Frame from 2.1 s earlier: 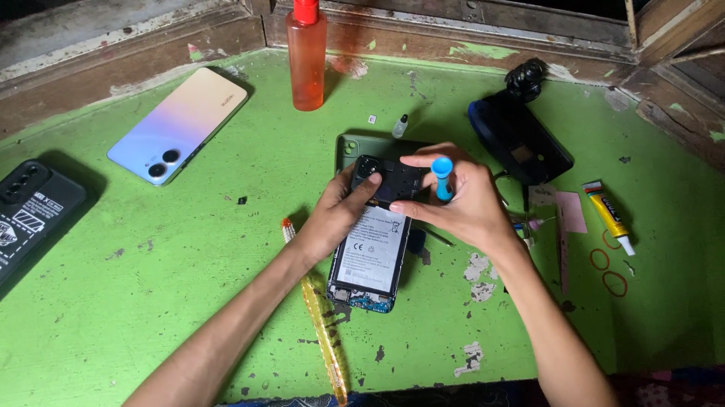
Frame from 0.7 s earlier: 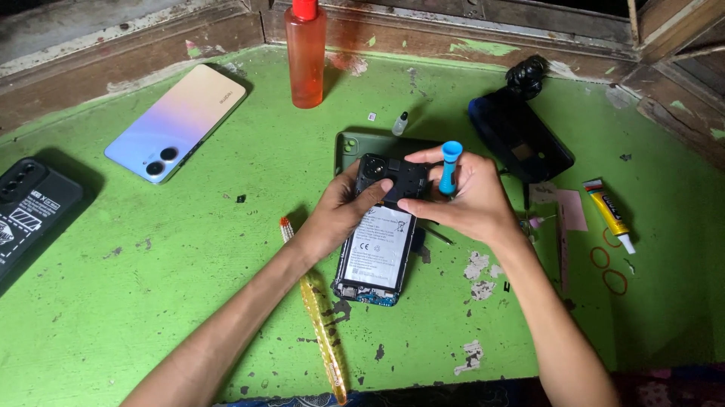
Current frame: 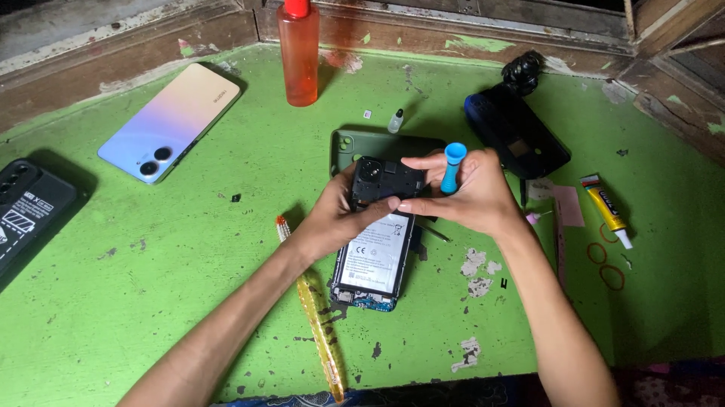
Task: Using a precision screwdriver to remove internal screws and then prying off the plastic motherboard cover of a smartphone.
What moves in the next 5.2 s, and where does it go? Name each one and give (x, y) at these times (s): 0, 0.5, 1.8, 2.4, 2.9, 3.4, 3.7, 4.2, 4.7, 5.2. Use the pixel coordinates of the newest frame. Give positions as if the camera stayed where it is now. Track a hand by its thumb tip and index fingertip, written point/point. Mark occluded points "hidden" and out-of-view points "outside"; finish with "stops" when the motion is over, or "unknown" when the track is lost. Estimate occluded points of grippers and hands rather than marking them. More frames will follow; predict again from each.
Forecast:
blue precision screwdriver: (451, 174) (451, 170) (446, 186) (465, 175) (448, 189) (448, 190) (449, 190) (450, 190) (454, 188) (457, 191)
black plastic motherboard cover: (390, 182) (387, 185) (390, 183) (402, 165) (386, 183) stops
left hand: (399, 204)/(395, 183) (396, 208)/(394, 186) (344, 155)/(372, 176) (348, 159)/(364, 168) (342, 155)/(364, 161) (344, 155)/(367, 165) (347, 156)/(374, 167) (355, 154)/(385, 171) (368, 157)/(391, 171) (372, 160)/(391, 172)
right hand: (404, 209)/(404, 162) (406, 194)/(402, 166) (402, 206)/(403, 171) (413, 195)/(416, 160) (400, 206)/(401, 169) (398, 205)/(401, 171) (399, 206)/(401, 175) stops

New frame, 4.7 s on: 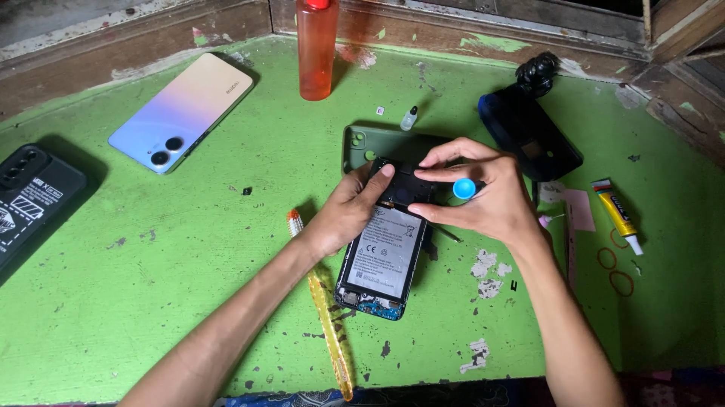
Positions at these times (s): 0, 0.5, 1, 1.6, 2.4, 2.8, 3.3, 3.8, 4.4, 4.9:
blue precision screwdriver: (469, 188) (472, 191) (469, 192) (466, 189) (460, 187) (461, 183) (476, 173) stops
left hand: (382, 154)/(403, 169) (386, 156)/(404, 170) (393, 161)/(404, 173) (399, 167)/(404, 178) (406, 172)/(405, 184) (410, 178)/(404, 194) (410, 175)/(406, 191) (407, 171)/(403, 186) (408, 185)/(404, 185) (409, 185)/(413, 194)
right hand: (412, 210)/(418, 174) (413, 209)/(419, 175) (412, 208)/(418, 173) (411, 209)/(416, 179) (411, 208)/(413, 171) (408, 208)/(412, 172) (420, 185)/(424, 159) (416, 180)/(419, 156) (414, 176)/(414, 159) (414, 181)/(417, 181)

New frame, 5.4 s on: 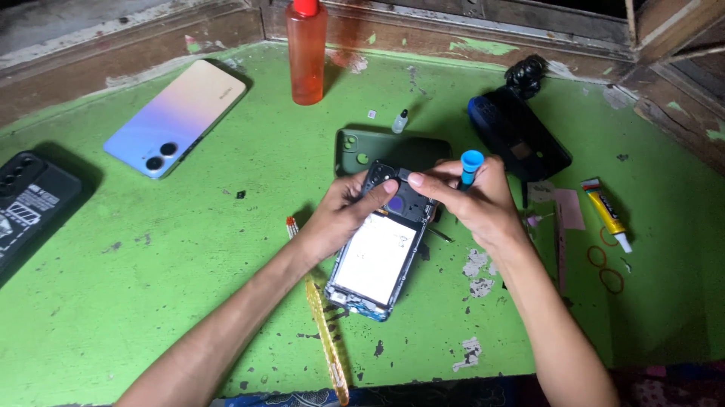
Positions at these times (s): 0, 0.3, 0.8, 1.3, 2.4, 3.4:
opened smartphone with exposed battery: (379, 241) (336, 194) (302, 177) (307, 181) (343, 210) (367, 231)
blue precision screwdriver: (467, 179) (520, 138) (472, 147) (387, 152) (446, 146) (446, 179)
black plastic motherboard cover: (401, 190) (340, 135) (304, 120) (309, 125) (355, 154) (383, 182)
left hand: (399, 183)/(397, 205) (341, 124)/(345, 149) (300, 113)/(302, 131) (311, 115)/(313, 137) (360, 150)/(355, 173) (397, 191)/(390, 195)
right hand: (409, 181)/(413, 187) (482, 135)/(480, 125) (450, 150)/(446, 145) (375, 162)/(377, 164) (410, 146)/(409, 141) (407, 184)/(407, 181)

